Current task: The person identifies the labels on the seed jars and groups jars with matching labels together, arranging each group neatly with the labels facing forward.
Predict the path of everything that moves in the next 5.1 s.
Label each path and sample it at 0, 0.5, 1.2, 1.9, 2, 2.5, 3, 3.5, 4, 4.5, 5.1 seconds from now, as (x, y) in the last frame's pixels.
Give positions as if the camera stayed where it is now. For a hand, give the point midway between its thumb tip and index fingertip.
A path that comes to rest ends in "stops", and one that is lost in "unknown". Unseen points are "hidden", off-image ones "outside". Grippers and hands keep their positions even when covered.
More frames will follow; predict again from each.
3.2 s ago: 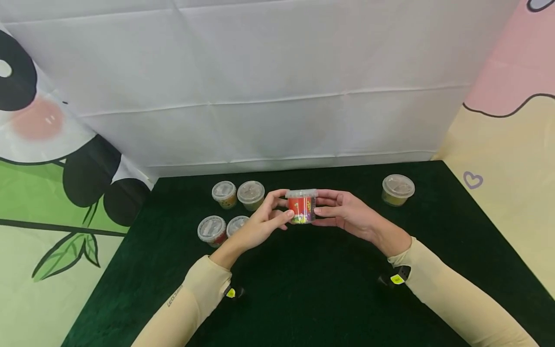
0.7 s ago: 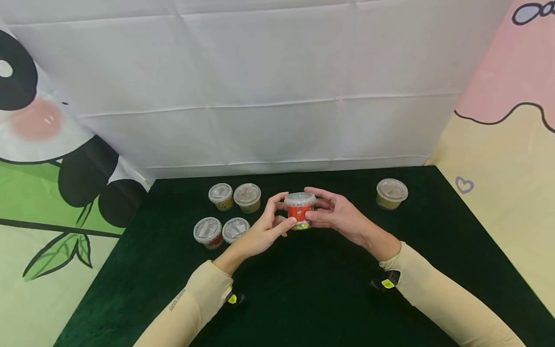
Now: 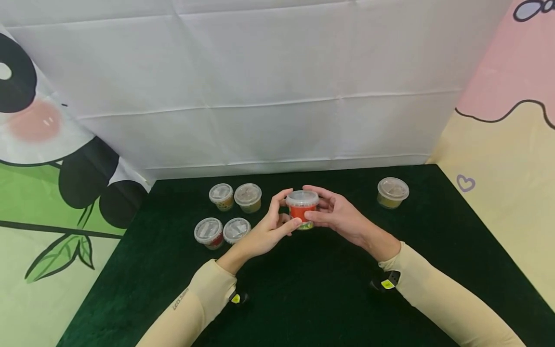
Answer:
seed jar with red label: (302, 209) (304, 207) (303, 208) (300, 206) (300, 206) (298, 207) (297, 208) (295, 208) (292, 209) (289, 210) (283, 211)
left hand: (287, 204) (289, 204) (288, 204) (287, 204) (288, 204) (281, 197) (279, 196) (277, 197) (275, 197) (273, 199) (266, 202)
right hand: (299, 199) (299, 200) (299, 199) (301, 196) (301, 197) (300, 196) (299, 198) (298, 199) (296, 200) (291, 199) (285, 200)

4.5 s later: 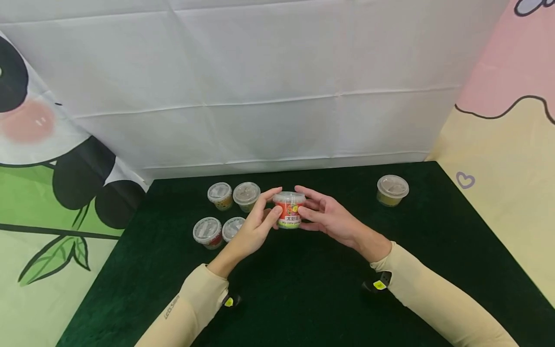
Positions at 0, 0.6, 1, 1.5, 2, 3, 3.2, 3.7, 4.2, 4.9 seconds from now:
seed jar with red label: (289, 209) (282, 210) (279, 213) (274, 221) (268, 227) (269, 231) stops
left hand: (272, 198) (266, 201) (261, 204) (255, 215) (250, 222) (253, 231) (256, 234) (257, 235) (258, 234) (266, 232)
right hand: (291, 198) (285, 199) (282, 202) (275, 210) (268, 212) (267, 221) (267, 222) (267, 223) (267, 222) (278, 219)

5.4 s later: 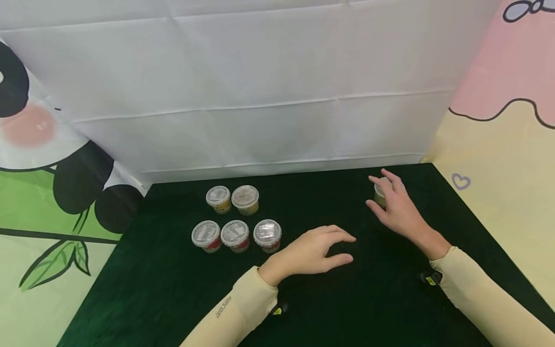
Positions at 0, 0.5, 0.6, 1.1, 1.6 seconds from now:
left hand: (344, 247) (371, 205) (371, 198) (374, 188) (374, 189)
right hand: (359, 190) (390, 181) (388, 181) stops

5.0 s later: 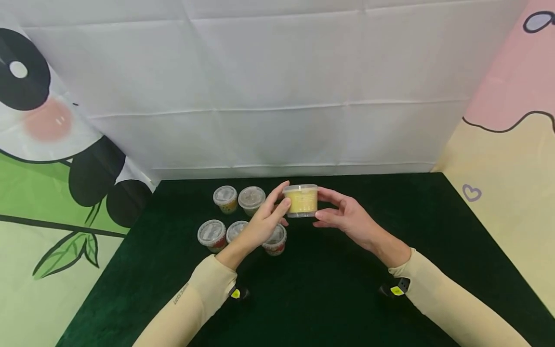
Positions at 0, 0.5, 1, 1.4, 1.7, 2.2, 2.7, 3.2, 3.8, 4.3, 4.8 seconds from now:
left hand: (281, 191) (281, 192) (283, 191) (283, 191) (285, 192) (291, 197) (292, 197) (289, 198) (285, 195) stops

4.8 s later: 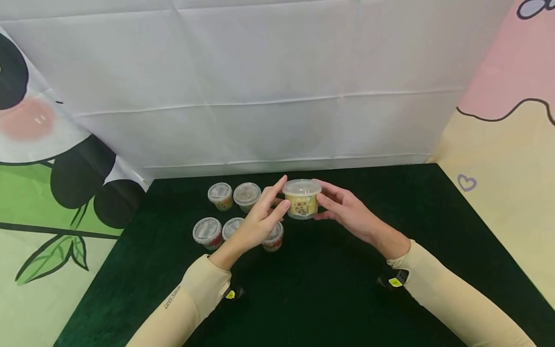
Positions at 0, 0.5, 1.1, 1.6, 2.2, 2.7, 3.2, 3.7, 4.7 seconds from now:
seed jar with yellow label: (302, 199) (301, 200) (299, 198) (296, 197) (289, 183) (283, 184) (280, 193) stops
left hand: (280, 189) (279, 191) (277, 190) (275, 188) (272, 177) (270, 179) (267, 190) (268, 194) (268, 197)
right hand: (306, 188) (305, 190) (304, 188) (302, 187) (291, 174) (281, 179) (279, 186) (275, 190) (276, 192)

